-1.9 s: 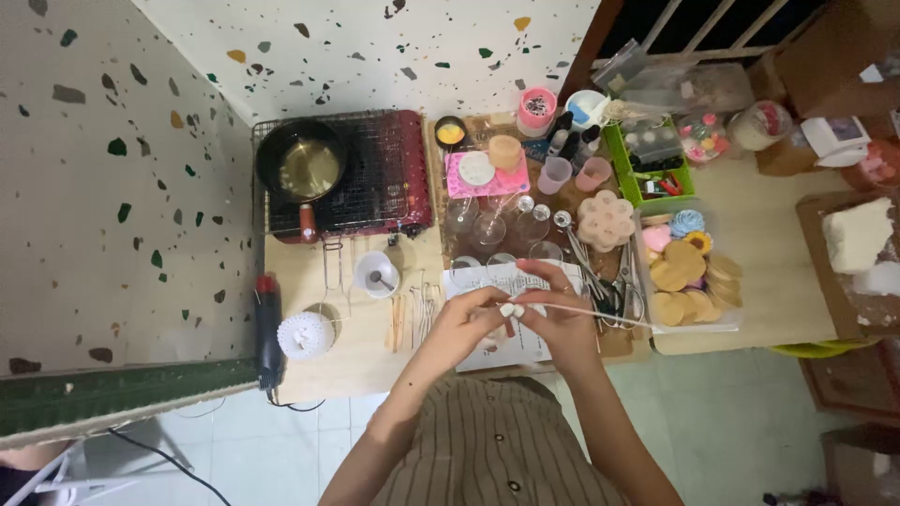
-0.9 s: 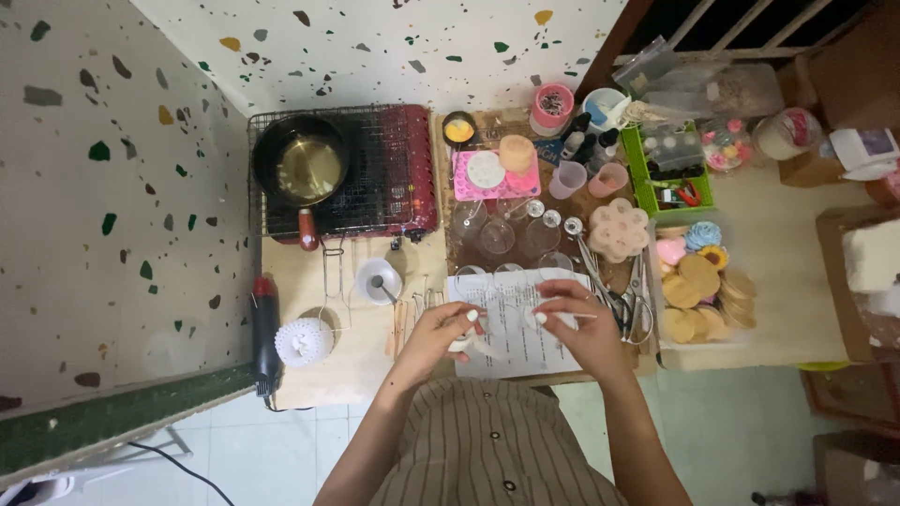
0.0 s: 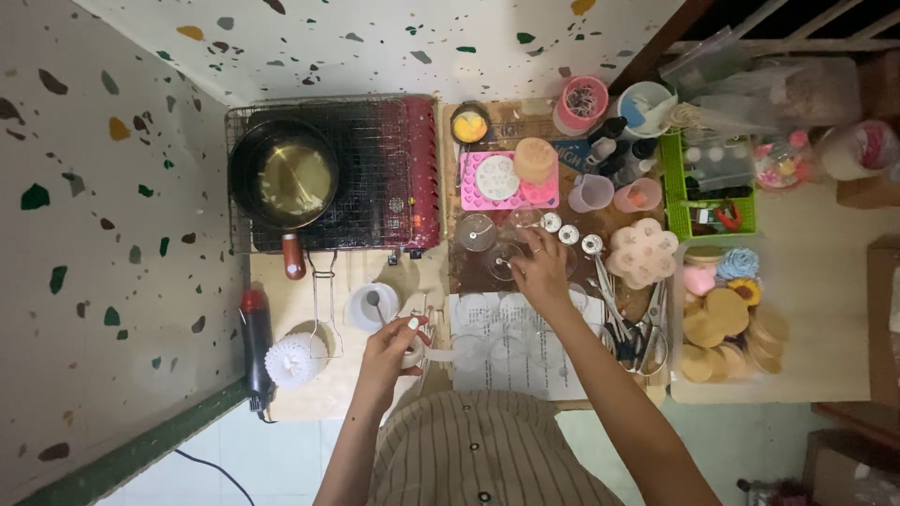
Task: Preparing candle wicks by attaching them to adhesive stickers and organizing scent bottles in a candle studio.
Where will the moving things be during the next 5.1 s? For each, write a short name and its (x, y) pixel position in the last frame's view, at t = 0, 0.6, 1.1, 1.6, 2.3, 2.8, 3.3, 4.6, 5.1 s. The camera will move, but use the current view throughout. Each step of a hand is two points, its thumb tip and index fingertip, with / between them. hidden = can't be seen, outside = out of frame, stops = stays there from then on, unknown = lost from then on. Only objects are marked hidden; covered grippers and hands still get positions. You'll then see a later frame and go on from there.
roll of white adhesive stickers: (415, 353) (411, 355) (386, 347) (340, 353) (326, 384) (432, 353) (483, 377) (509, 437) (507, 453)
white candle wick with metal tab: hidden hidden hidden (424, 324) (408, 356) (472, 407) (506, 434) (632, 410) (637, 425)
left hand: (411, 325)/(424, 322) (408, 327)/(421, 323) (365, 327)/(388, 318) (312, 353)/(337, 333) (293, 394)/(316, 368) (401, 351)/(426, 324) (463, 377)/(470, 338) (510, 461)/(512, 384) (508, 481)/(512, 397)
right hand: (514, 270)/(515, 265) (513, 271)/(511, 264) (509, 271)/(514, 252) (415, 360)/(412, 353) (417, 347)/(407, 336) (472, 421)/(471, 407) (478, 448)/(473, 437) (568, 417)/(569, 405) (566, 425)/(568, 414)

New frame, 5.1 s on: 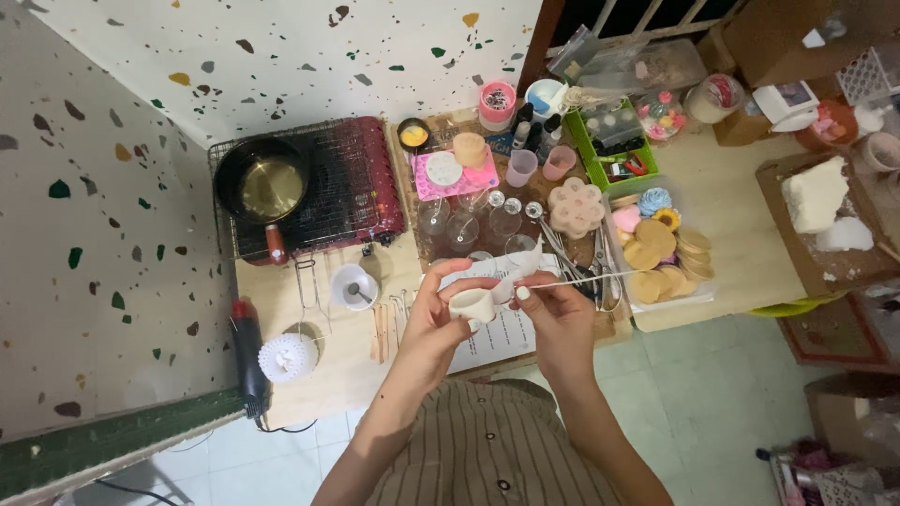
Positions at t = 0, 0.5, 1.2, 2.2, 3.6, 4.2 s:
roll of white adhesive stickers: (472, 305) (466, 310) (442, 302) (481, 284) (474, 258) (473, 278)
white candle wick with metal tab: (577, 281) (567, 292) (527, 287) (560, 245) (560, 331) (559, 248)
left hand: (477, 324)/(468, 263) (468, 329)/(463, 267) (444, 317)/(434, 265) (477, 286)/(486, 259) (460, 236)/(467, 236) (499, 275)/(505, 259)
right hand: (522, 294)/(522, 286) (506, 297)/(508, 288) (472, 289)/(471, 276) (511, 273)/(508, 268) (515, 284)/(521, 282) (522, 273)/(517, 268)

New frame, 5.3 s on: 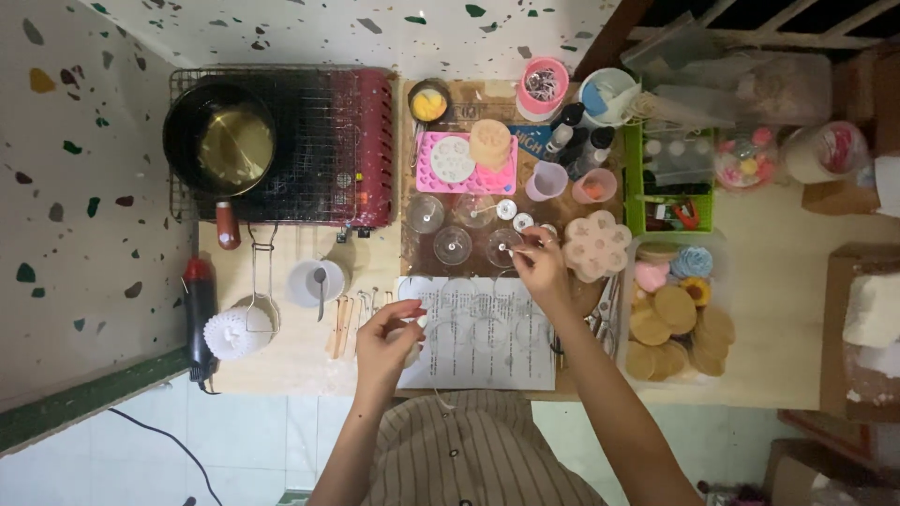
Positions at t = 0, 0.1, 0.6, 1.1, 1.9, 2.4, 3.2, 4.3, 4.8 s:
roll of white adhesive stickers: (411, 350) (407, 349) (406, 349) (402, 354) (309, 349) (268, 355) (273, 357) (405, 417) (421, 424)
white candle wick with metal tab: hidden hidden hidden hidden hidden (377, 306) (334, 354) (481, 480) (563, 448)
left hand: (417, 325)/(417, 305) (415, 324)/(413, 306) (409, 325)/(411, 305) (405, 328)/(408, 310) (277, 354)/(299, 325) (251, 363)/(253, 335) (284, 354)/(289, 333) (423, 398)/(440, 392) (419, 446)/(423, 368)
right hand: (516, 255)/(514, 248) (515, 255)/(514, 247) (513, 255)/(512, 248) (511, 257)/(510, 249) (509, 249)/(509, 238) (368, 331)/(371, 325) (345, 331)/(343, 333) (437, 429)/(440, 422) (464, 450)/(468, 447)

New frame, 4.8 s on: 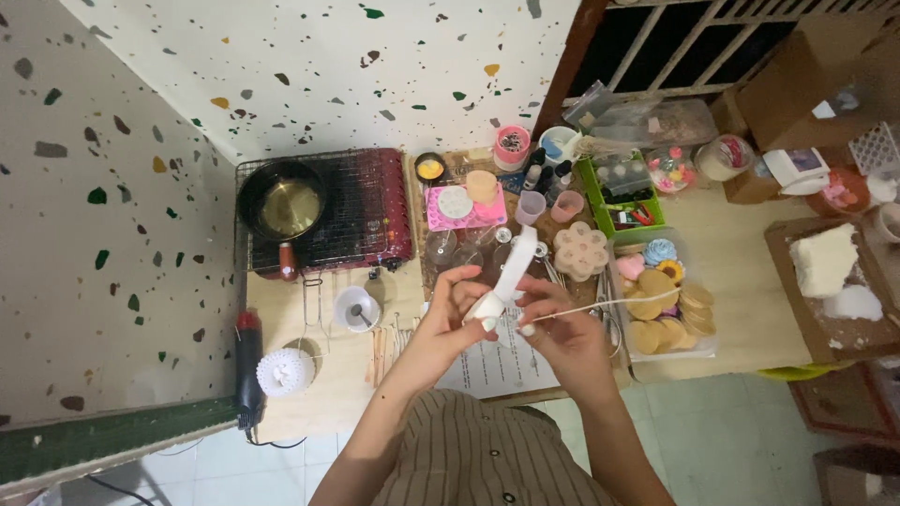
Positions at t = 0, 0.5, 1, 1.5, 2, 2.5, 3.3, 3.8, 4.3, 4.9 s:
roll of white adhesive stickers: (485, 312) (482, 322) (482, 317) (482, 320) (485, 315) (480, 323) (451, 353) (425, 372) (378, 381) (362, 387)
white candle wick with metal tab: (591, 305) (610, 295) (584, 323) (560, 337) (546, 344) (555, 278) (552, 309) (525, 308) (482, 304) (467, 299)
left hand: (487, 327)/(480, 271) (474, 337)/(477, 273) (484, 332)/(476, 270) (482, 343)/(477, 272) (492, 339)/(463, 269) (479, 349)/(462, 262) (473, 324)/(479, 325) (435, 350)/(441, 345) (368, 344)/(381, 346) (349, 354)/(365, 358)
right hand: (521, 328)/(523, 322) (536, 308)/(535, 296) (520, 302)/(525, 291) (507, 300)/(513, 293) (507, 293)/(514, 289) (518, 294)/(503, 283) (488, 323)/(487, 311) (504, 321)/(501, 312) (473, 303)/(468, 298) (460, 308)/(455, 301)

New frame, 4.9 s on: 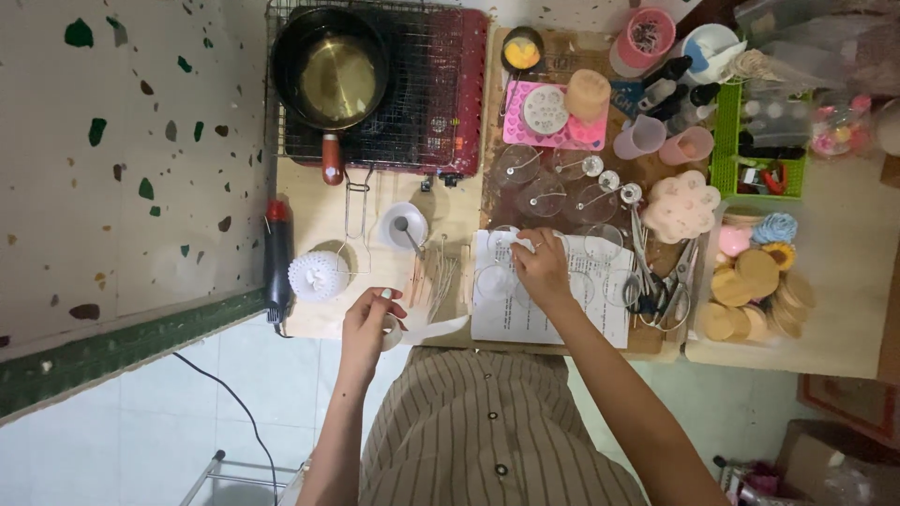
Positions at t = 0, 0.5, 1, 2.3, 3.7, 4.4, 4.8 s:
roll of white adhesive stickers: (392, 332) (390, 335) (406, 340) (414, 332) hidden hidden hidden
white candle wick with metal tab: (526, 247) (522, 246) (526, 242) (525, 242) (528, 244) (513, 242) (507, 241)
flat wooden stick: hidden hidden (416, 278) (418, 279) (511, 247) (516, 240) (520, 254)
left hand: (383, 294)/(399, 297) (382, 300)/(397, 301) (410, 310)/(417, 308) (419, 301)/(410, 296) (506, 263)/(508, 243) (496, 256)/(499, 250) (500, 235)/(503, 228)
right hand: (514, 257)/(513, 248) (513, 258)/(509, 252) (508, 250)/(508, 246) (514, 260)/(514, 239) (537, 246)/(538, 242) (528, 245)/(531, 244) (521, 267)/(522, 261)

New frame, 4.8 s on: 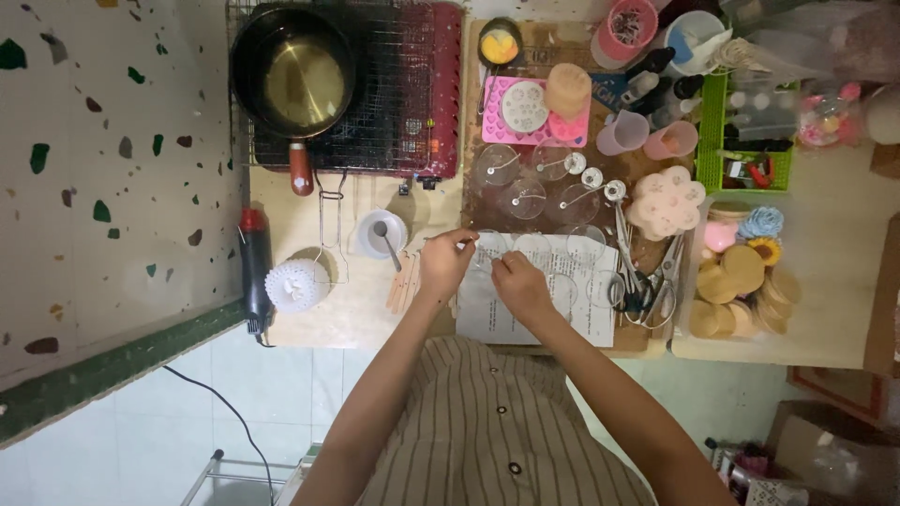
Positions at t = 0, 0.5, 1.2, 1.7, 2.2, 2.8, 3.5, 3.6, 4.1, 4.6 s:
roll of white adhesive stickers: hidden hidden (463, 265) (433, 279) (432, 285) (418, 300) (367, 326) (352, 327) (304, 317) (296, 337)
flat wooden stick: (495, 260) (496, 258) (604, 218) (582, 209) (586, 209) (551, 210) (532, 202) (533, 202) (417, 297) hidden
left hand: (473, 243)/(476, 235) (475, 244)/(478, 236) (482, 243)/(477, 237) (440, 259)/(438, 253) (437, 265)/(438, 264) (417, 272)/(418, 269) (353, 292)/(367, 290) (323, 302)/(344, 293) (296, 334)/(289, 299) (286, 347)/(284, 319)
right hand: (497, 274)/(497, 267) (496, 274)/(495, 263) (620, 229)/(624, 221) (597, 211)/(600, 210) (595, 211)/(598, 212) (566, 210)/(569, 210) (544, 200)/(549, 200) (549, 197)/(553, 200) (425, 312)/(420, 305) (416, 283)/(420, 262)

